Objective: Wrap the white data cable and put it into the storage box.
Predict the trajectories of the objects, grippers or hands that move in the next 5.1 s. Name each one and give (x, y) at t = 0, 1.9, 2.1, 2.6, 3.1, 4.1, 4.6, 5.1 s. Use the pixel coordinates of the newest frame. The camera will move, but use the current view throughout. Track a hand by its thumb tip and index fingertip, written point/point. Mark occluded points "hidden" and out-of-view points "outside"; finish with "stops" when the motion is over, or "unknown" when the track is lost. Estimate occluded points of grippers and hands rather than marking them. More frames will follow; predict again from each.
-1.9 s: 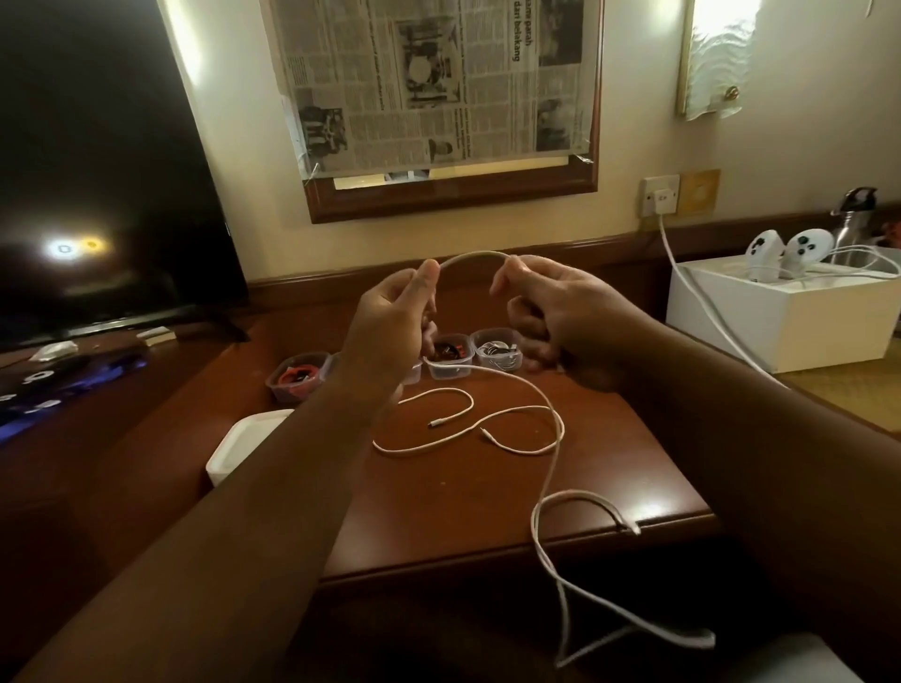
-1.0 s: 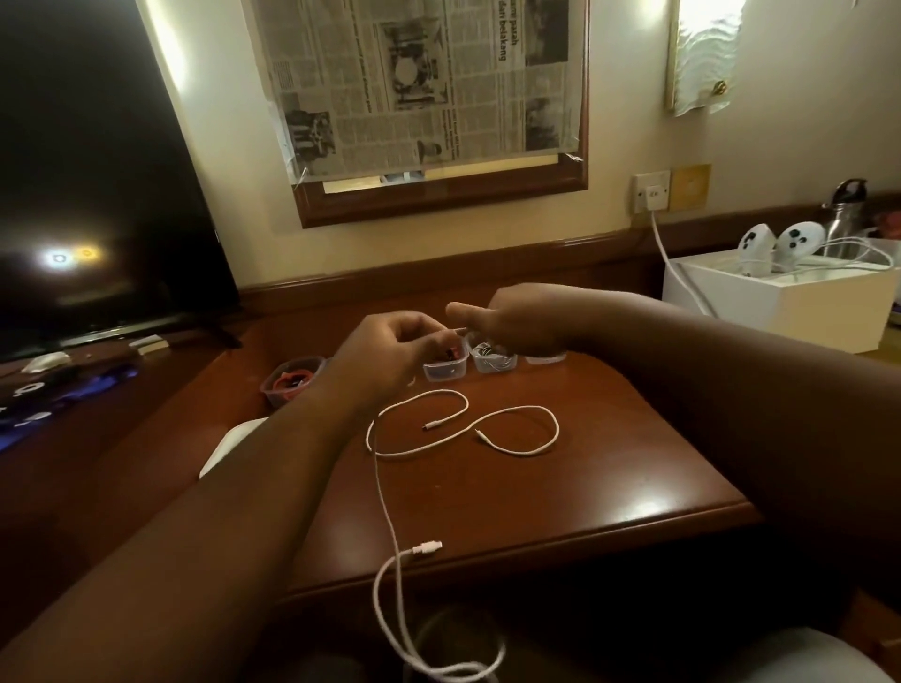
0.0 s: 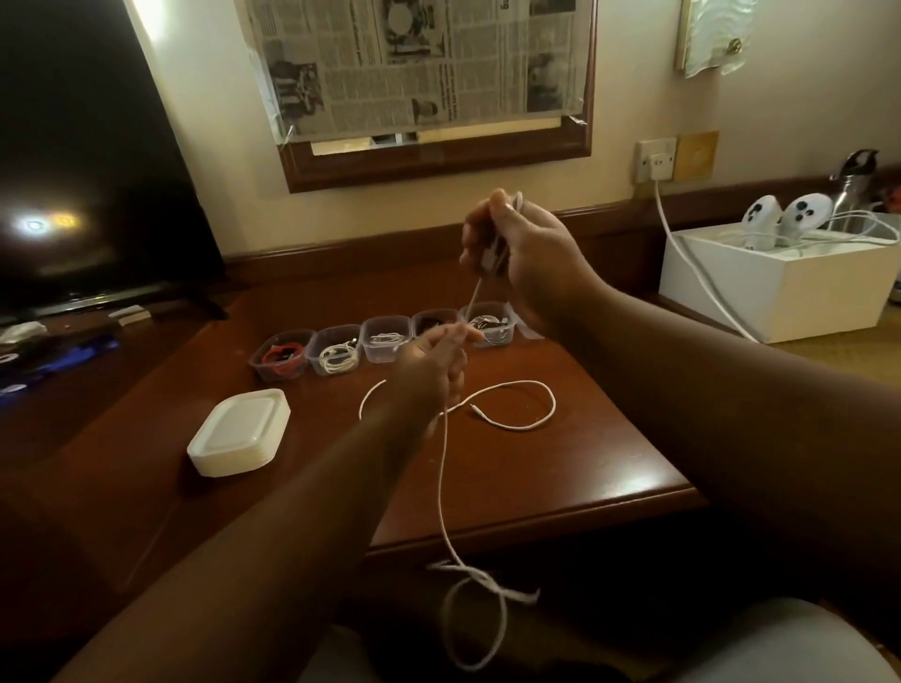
long white data cable: (472, 303) (455, 337) (474, 297) (475, 370) (499, 309) (514, 346) (490, 386) (505, 284)
left hand: (459, 326)/(480, 339) (449, 375)/(458, 378) (468, 381)/(474, 399) (450, 377)/(447, 417) (470, 415)/(475, 420) (448, 340)/(468, 375) (424, 359)/(437, 366) (471, 364)/(495, 370)
right hand: (493, 201)/(471, 224) (433, 329)/(421, 342) (445, 301)/(440, 322) (453, 336)/(501, 366) (456, 334)/(486, 354) (485, 371)/(531, 377) (483, 394)/(516, 410) (515, 244)/(489, 280)

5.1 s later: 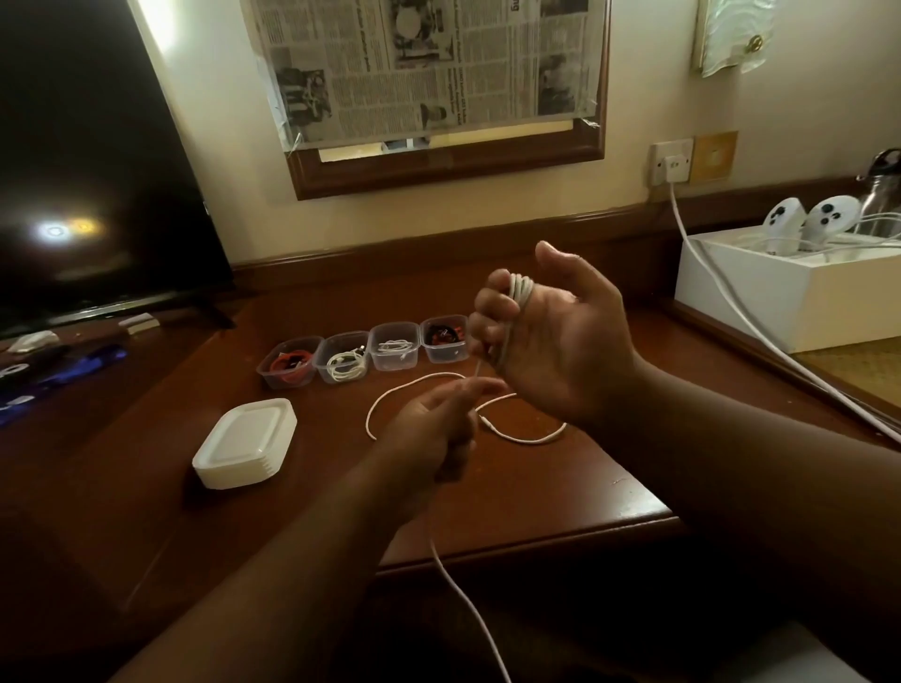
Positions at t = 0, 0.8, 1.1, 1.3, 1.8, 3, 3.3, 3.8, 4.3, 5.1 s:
long white data cable: (515, 299) (488, 371) (470, 361) (466, 354) (475, 375) (457, 363) (462, 330) (480, 326) (481, 342) (485, 333)
left hand: (479, 380)/(504, 387) (457, 338)/(489, 369) (445, 336)/(484, 375) (440, 340)/(472, 360) (446, 336)/(463, 349) (433, 318)/(459, 358) (421, 312)/(435, 324) (454, 324)/(470, 319) (468, 350)/(485, 330) (454, 346)/(456, 325)
right hand: (526, 257)/(498, 295) (475, 319)/(519, 374) (473, 321)/(512, 354) (465, 322)/(498, 355) (466, 327)/(452, 354) (465, 326)/(460, 358) (488, 290)/(471, 323) (488, 285)/(479, 320) (486, 312)/(492, 335) (492, 311)/(503, 324)

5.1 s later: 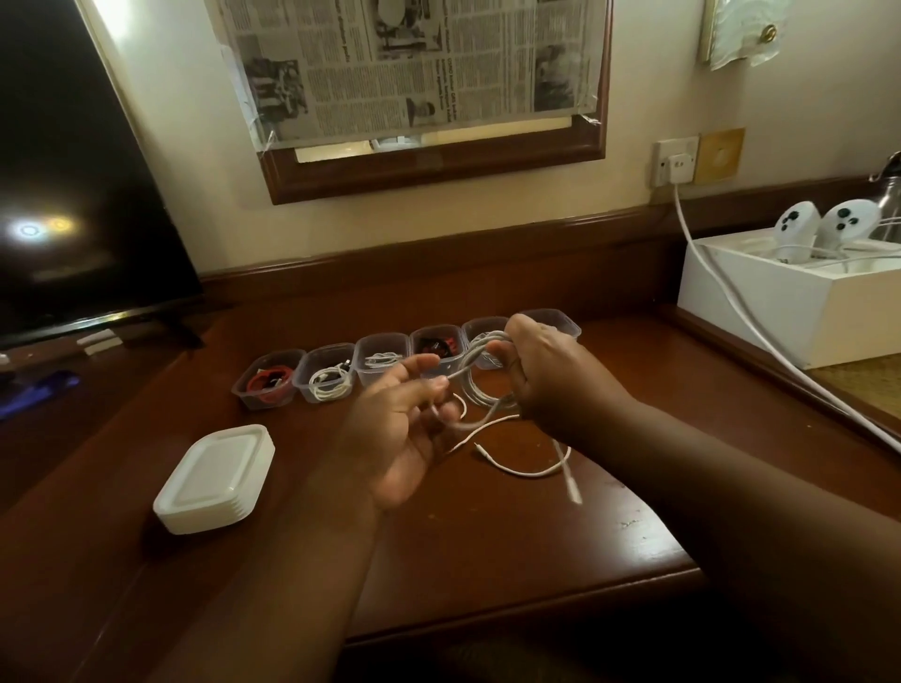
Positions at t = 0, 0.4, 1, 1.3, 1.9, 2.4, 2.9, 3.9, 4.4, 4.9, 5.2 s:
long white data cable: (481, 369) (482, 363) (501, 343) (507, 340) (482, 347) (477, 357) (466, 359) (470, 343) (451, 324) (467, 332) (464, 359)
left hand: (446, 384)/(448, 359) (442, 395)/(459, 393) (452, 403)/(479, 405) (465, 412)/(489, 416) (459, 371)/(466, 362) (460, 368)/(467, 354) (466, 372)/(449, 342) (455, 392)/(458, 373) (436, 358)/(442, 346) (450, 346)/(448, 338) (448, 365)/(450, 351)
right hand: (490, 343)/(502, 358) (484, 347)/(496, 349) (510, 324)/(517, 323) (516, 323)/(523, 323) (522, 323)/(487, 337) (501, 345)/(489, 372) (486, 337)/(486, 359) (496, 316)/(489, 348) (456, 343)/(440, 354) (466, 339)/(469, 347) (463, 364)/(459, 361)

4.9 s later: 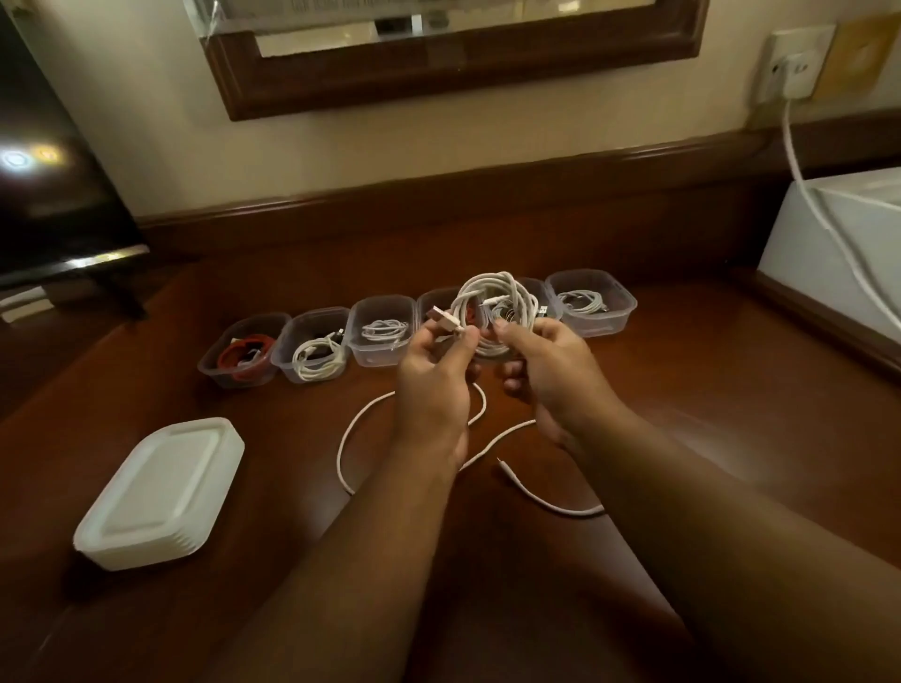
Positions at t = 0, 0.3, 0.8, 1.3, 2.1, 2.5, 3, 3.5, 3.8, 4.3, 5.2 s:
long white data cable: (494, 313) (487, 344) (479, 366) (500, 349) (487, 336) (486, 345) (484, 362) (491, 378) (494, 380) (482, 377) (590, 292)
left hand: (469, 331)/(467, 321) (466, 354)/(469, 334) (472, 388)/(483, 347) (468, 374)/(457, 337) (460, 347)/(467, 344) (471, 359)/(456, 341) (461, 362)/(460, 324) (467, 361)/(469, 342) (469, 373)/(486, 362) (458, 357)/(464, 342) (566, 323)/(553, 293)
right hand: (493, 324)/(495, 333) (486, 353)/(480, 350) (489, 360)/(481, 363) (517, 338)/(505, 345) (492, 362)/(483, 360) (506, 350)/(501, 356) (498, 356)/(482, 346) (501, 363)/(479, 347) (514, 345)/(494, 345) (490, 367)/(482, 370) (601, 280)/(602, 281)

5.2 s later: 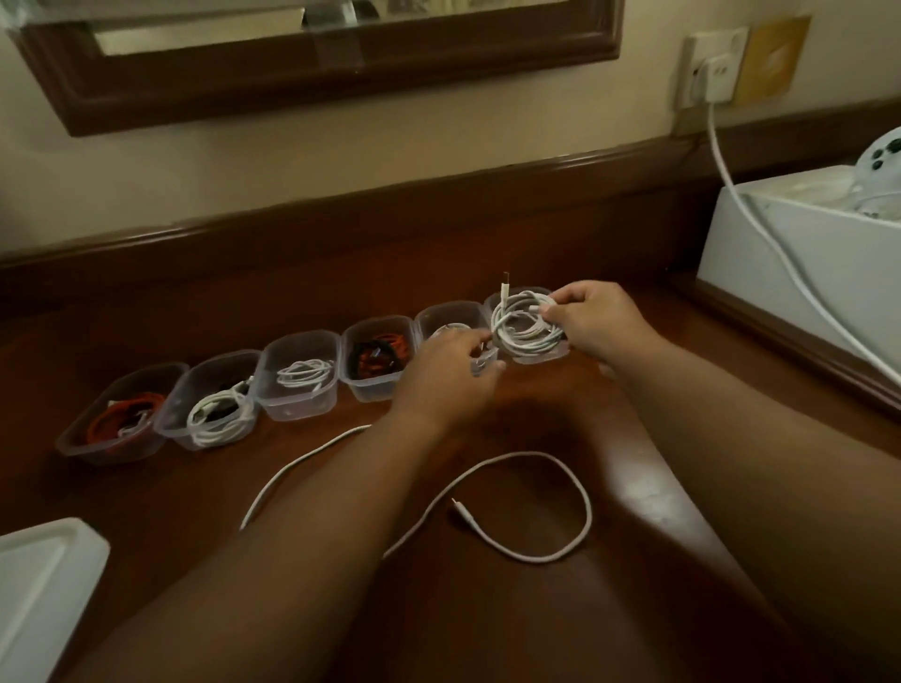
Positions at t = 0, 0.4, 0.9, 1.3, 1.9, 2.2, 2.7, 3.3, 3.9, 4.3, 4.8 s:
long white data cable: (525, 323) (533, 316) (533, 336) stops
short white data cable: (448, 489) (448, 489) (448, 489) (439, 487) (411, 378) (326, 411) (400, 644) (367, 673) outside (476, 534) (422, 489)
left hand: (503, 358)/(487, 322) (530, 356)/(525, 326) (515, 378)/(512, 348) (436, 517)/(425, 512) (341, 459)/(361, 464) (147, 370)/(152, 346) (305, 568)/(317, 536) (237, 530)/(301, 568) outside outside outside
right hand: (538, 304)/(539, 306) (544, 295)/(540, 297) (547, 307)/(545, 311) (504, 461)/(533, 457) (510, 507)/(505, 495) (494, 622)/(485, 615) (516, 554)/(550, 680) unknown

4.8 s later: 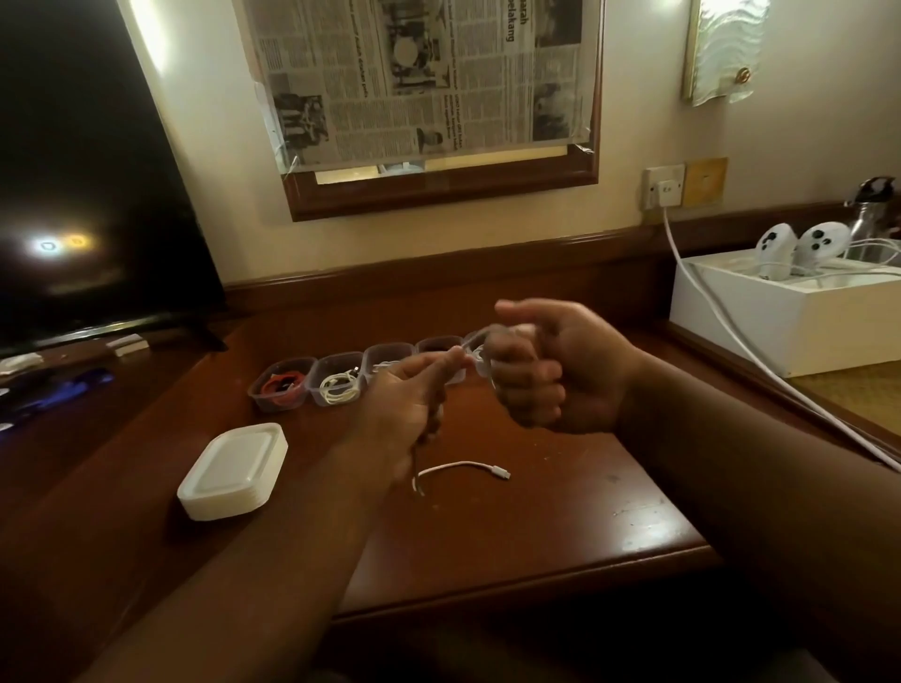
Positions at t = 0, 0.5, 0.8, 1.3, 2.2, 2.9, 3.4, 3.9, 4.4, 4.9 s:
short white data cable: (486, 349) (519, 334) (505, 370) (481, 410) (502, 365) (478, 372) (479, 396) (489, 385) (468, 375) (461, 380)
left hand: (463, 349)/(476, 362) (483, 375)/(490, 378) (477, 367)/(486, 360) (469, 361)/(490, 398) (475, 350)/(477, 349) (473, 378)/(479, 362) (480, 412)/(479, 378) (457, 398)/(466, 389) (445, 388)/(452, 380) (457, 382)/(458, 374)
right hand: (493, 309)/(520, 352) (475, 345)/(507, 380) (476, 343)/(520, 383) (471, 358)/(506, 395) (508, 307)/(515, 341) (488, 331)/(482, 356) (479, 360)/(486, 381) (497, 355)/(502, 376) (486, 360)/(480, 375) (477, 374)/(468, 379)

